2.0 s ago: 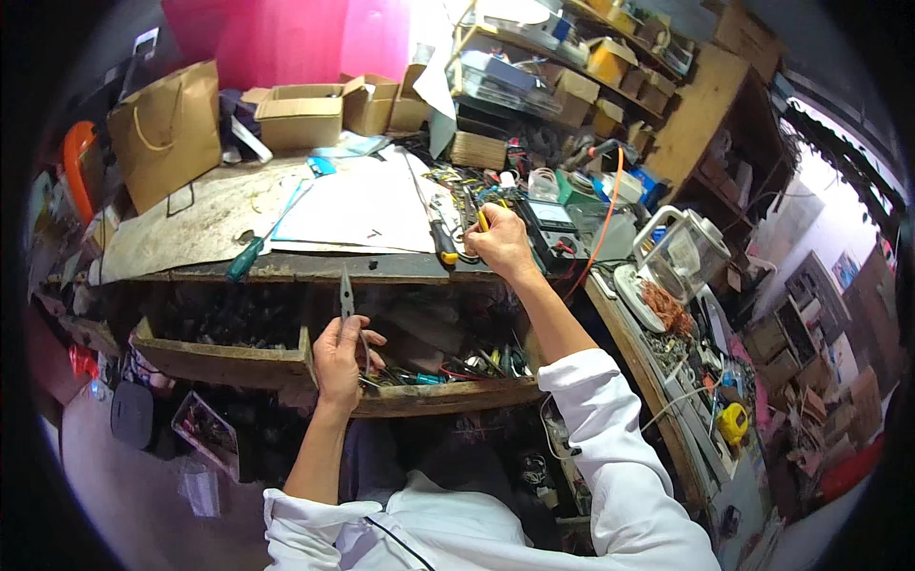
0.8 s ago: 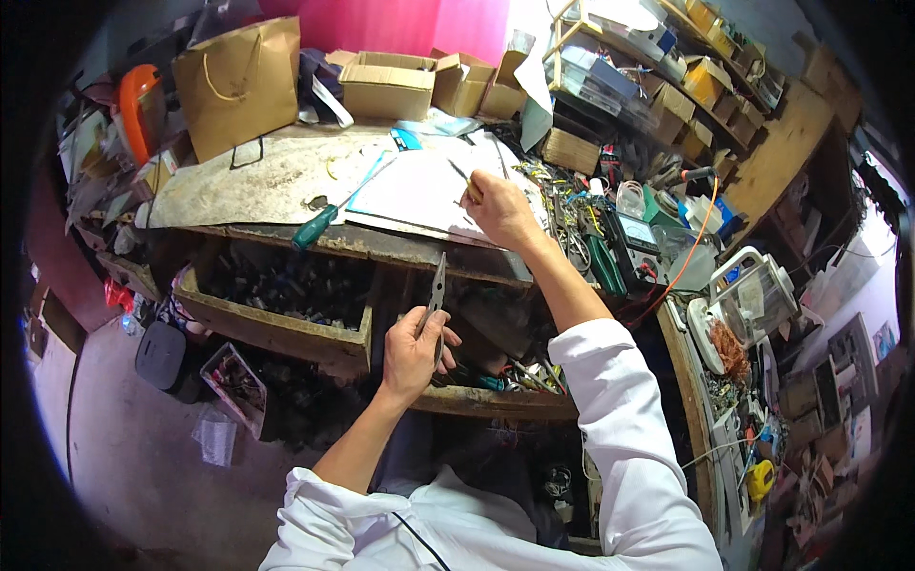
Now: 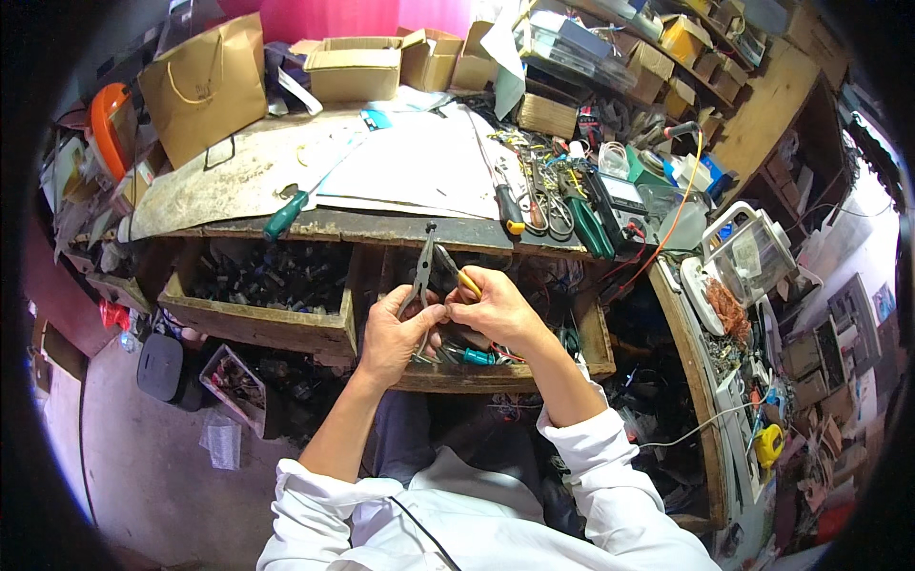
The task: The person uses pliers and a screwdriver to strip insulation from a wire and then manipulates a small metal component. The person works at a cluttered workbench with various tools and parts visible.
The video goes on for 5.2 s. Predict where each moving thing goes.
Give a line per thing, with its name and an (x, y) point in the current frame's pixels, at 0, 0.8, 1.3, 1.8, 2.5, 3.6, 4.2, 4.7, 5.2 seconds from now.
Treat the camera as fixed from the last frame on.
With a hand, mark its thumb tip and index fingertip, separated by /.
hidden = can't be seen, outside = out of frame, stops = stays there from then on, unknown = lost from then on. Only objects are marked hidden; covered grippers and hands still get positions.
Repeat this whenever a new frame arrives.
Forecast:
gray needle-nose pliers: (422, 277) (403, 274) (420, 276) (409, 275) (427, 278) (440, 291) (423, 283) (424, 286) (418, 278)
yellow-handled pliers: (462, 278) (468, 279) (499, 269) (487, 287) (503, 266) (502, 240) (474, 273) (470, 267) (477, 277)
small metal component: hidden hidden (448, 290) (437, 305) (448, 287) (465, 254) (436, 247) (436, 249) (427, 236)
left hand: (444, 310)/(436, 303) (428, 297)/(421, 291) (428, 293)/(436, 297) (428, 297)/(428, 293) (435, 295)/(442, 289) (444, 307)/(439, 305) (432, 296)/(425, 310) stops
right hand: (445, 310)/(451, 302) (441, 303)/(461, 299) (461, 289)/(483, 292) (455, 303)/(462, 301) (466, 283)/(494, 290) (467, 256)/(495, 260) (474, 282)/(489, 282) (477, 282)/(485, 278) (476, 287)/(490, 289)

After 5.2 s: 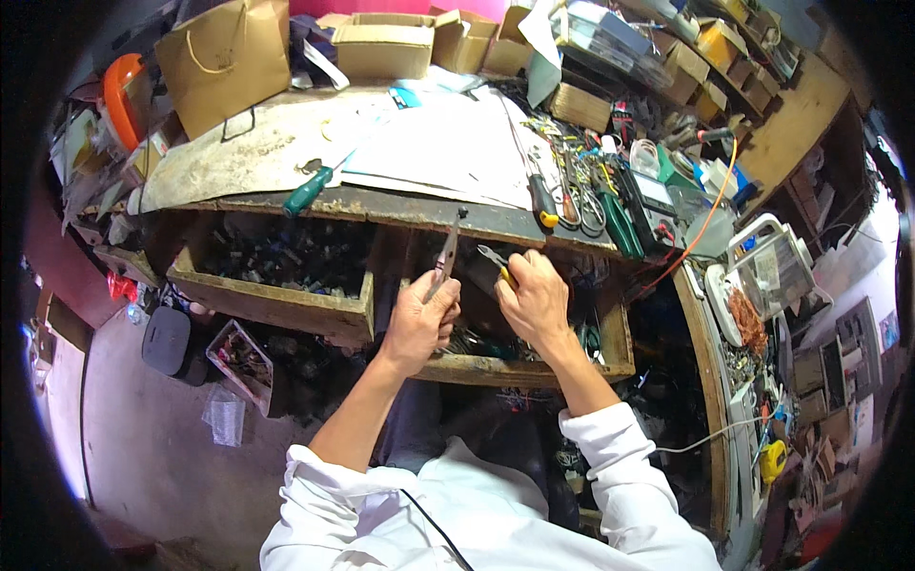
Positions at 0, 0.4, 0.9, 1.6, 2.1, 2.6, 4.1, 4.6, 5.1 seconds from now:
yellow-handled pliers: (503, 267) (477, 263) (477, 263) (479, 259) (480, 260) (477, 263) (474, 256) stops
right hand: (502, 277)/(516, 280) (466, 276)/(486, 283) (467, 274)/(479, 292) (470, 269)/(484, 287) (474, 271)/(486, 285) (472, 273)/(484, 291) (473, 275)/(486, 275) (479, 273)/(492, 272) (485, 275)/(496, 271)

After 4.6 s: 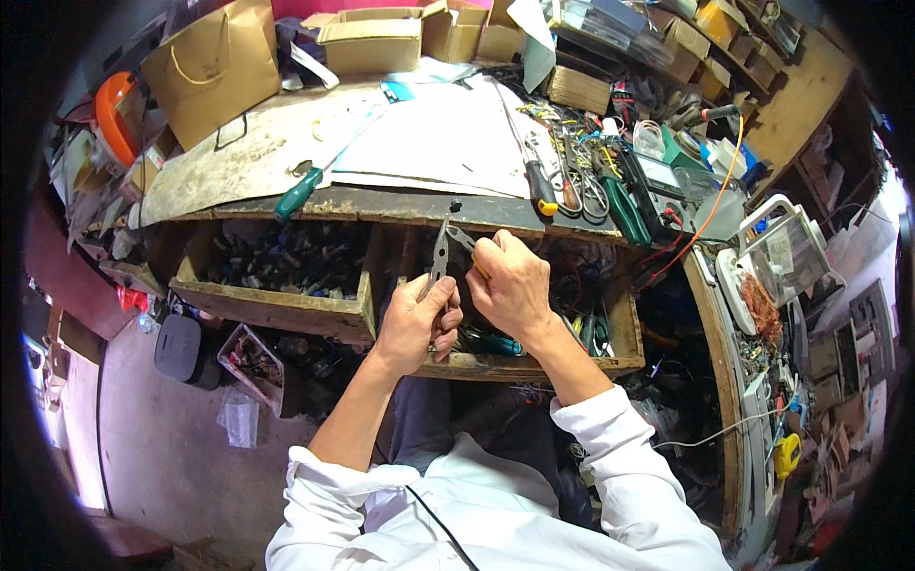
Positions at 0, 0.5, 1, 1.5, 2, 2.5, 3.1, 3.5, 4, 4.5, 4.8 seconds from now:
yellow-handled pliers: (476, 248) (481, 250) (499, 251) (490, 262) (492, 265) (500, 264) (499, 263) (493, 260) (480, 261) stops
small metal component: (448, 224) (451, 226) (468, 234) (463, 229) (466, 229) (470, 234) (470, 234) (467, 231) stops
right hand: (480, 267)/(493, 266) (486, 269)/(497, 265) (512, 268)/(520, 263) (491, 280)/(507, 277) (488, 282)/(506, 280) (497, 278)/(515, 278) (498, 280)/(515, 277) (491, 277)/(506, 274) (479, 290)/(491, 280) (483, 283)/(493, 278) (481, 283)/(492, 279)

